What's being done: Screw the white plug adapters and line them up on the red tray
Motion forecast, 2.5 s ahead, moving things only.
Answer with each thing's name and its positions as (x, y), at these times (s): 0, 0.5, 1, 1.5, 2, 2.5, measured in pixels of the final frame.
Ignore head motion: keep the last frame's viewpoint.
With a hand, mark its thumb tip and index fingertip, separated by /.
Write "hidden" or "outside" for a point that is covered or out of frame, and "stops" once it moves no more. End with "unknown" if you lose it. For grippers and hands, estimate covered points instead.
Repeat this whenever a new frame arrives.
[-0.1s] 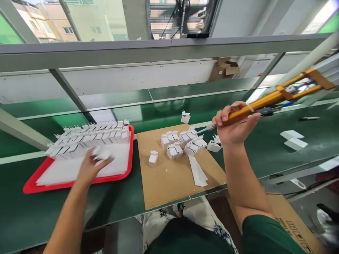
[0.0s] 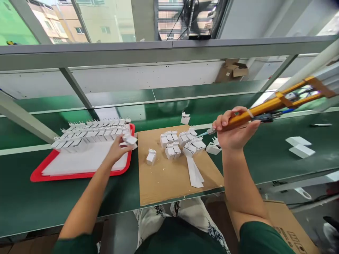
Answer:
orange dispenser tool with blue tip: (257, 111) (271, 114) (266, 112) (263, 112) (255, 108) (253, 115)
white plug adapter: (130, 141) (157, 140) stops
white plug adapter: (185, 119) (185, 119) (185, 119) (170, 124) (167, 129) (167, 129)
left hand: (133, 148)/(126, 137) (157, 144)/(156, 134) (168, 124)/(168, 113) (165, 129)/(165, 123) (154, 148)/(148, 142) (152, 154)/(149, 152)
right hand: (262, 121)/(235, 114) (272, 129)/(243, 118) (269, 129)/(241, 116) (267, 127)/(240, 116) (265, 122)/(232, 111) (290, 127)/(240, 111)

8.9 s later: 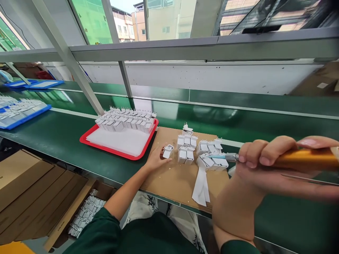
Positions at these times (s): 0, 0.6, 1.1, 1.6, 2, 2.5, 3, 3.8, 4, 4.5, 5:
orange dispenser tool with blue tip: (315, 159) (312, 159) (305, 159) (308, 162) outside outside outside outside outside outside outside
white plug adapter: (167, 152) (168, 150) (167, 153) (168, 151) (178, 154) (194, 156) (196, 157) (195, 157) (196, 156) (193, 157) (211, 166)
left hand: (171, 159)/(167, 144) (167, 157)/(168, 148) (166, 159)/(164, 149) (170, 156)/(167, 152) (176, 160)/(177, 149) (190, 162)/(196, 149) (192, 163)/(198, 150) (192, 163)/(197, 150) (191, 163)/(196, 150) (191, 165)/(194, 152) (211, 176)/(206, 161)
right hand: outside/(300, 144) outside/(299, 144) outside/(302, 142) outside/(300, 147) outside/(310, 155) outside/(318, 158) outside/(322, 159) outside/(314, 154) outside/(317, 155) outside/(324, 158) outside/(322, 159)

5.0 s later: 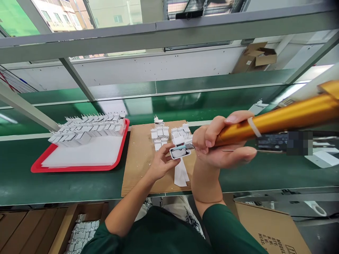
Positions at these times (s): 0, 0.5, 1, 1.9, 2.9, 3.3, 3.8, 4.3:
orange dispenser tool with blue tip: (275, 121) (268, 122) (269, 122) (268, 123) (243, 129) (234, 134) (234, 133) (238, 131)
white plug adapter: (180, 152) (181, 151) (180, 150) (180, 151) (144, 165) stops
left hand: (181, 160)/(175, 148) (184, 160)/(177, 146) (183, 159)/(178, 145) (182, 159)/(176, 145) (147, 173)/(143, 162) (148, 169)/(144, 152) (146, 168)/(145, 157) (148, 167)/(147, 161)
right hand: (256, 156)/(232, 127) (255, 150)/(229, 128) (257, 149)/(230, 126) (255, 148)/(229, 127) (252, 150)/(225, 131) (251, 150)/(227, 124) (254, 154)/(228, 123) (260, 153)/(224, 124)

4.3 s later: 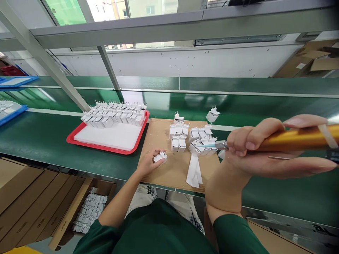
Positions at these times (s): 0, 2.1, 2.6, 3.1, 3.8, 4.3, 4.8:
orange dispenser tool with blue tip: (310, 138) hidden hidden (277, 138) (317, 131) (303, 144) (336, 140)
white plug adapter: (160, 157) (164, 156) (120, 129) hidden hidden hidden hidden
white plug adapter: (213, 115) (213, 115) (213, 115) (213, 115) (170, 119) (164, 154) (166, 155)
left hand: (163, 160)/(162, 154) (164, 159)/(165, 155) (124, 131)/(123, 128) (138, 115)/(135, 108) (163, 130)/(164, 119) (163, 154)/(161, 142) (167, 159)/(162, 147)

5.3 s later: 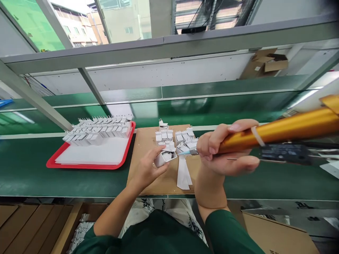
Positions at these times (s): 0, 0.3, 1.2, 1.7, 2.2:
orange dispenser tool with blue tip: (275, 131) (288, 129) (287, 130) (287, 129) (285, 131)
white plug adapter: (166, 156) hidden hidden hidden (184, 151)
left hand: (166, 163)/(164, 148) (168, 160)/(170, 144) (169, 160)/(171, 144) (169, 160)/(170, 145) (174, 162)/(170, 147)
right hand: (259, 165)/(235, 135) (255, 163)/(238, 134) (251, 159)/(239, 135) (255, 159)/(237, 134) (259, 166)/(235, 135)

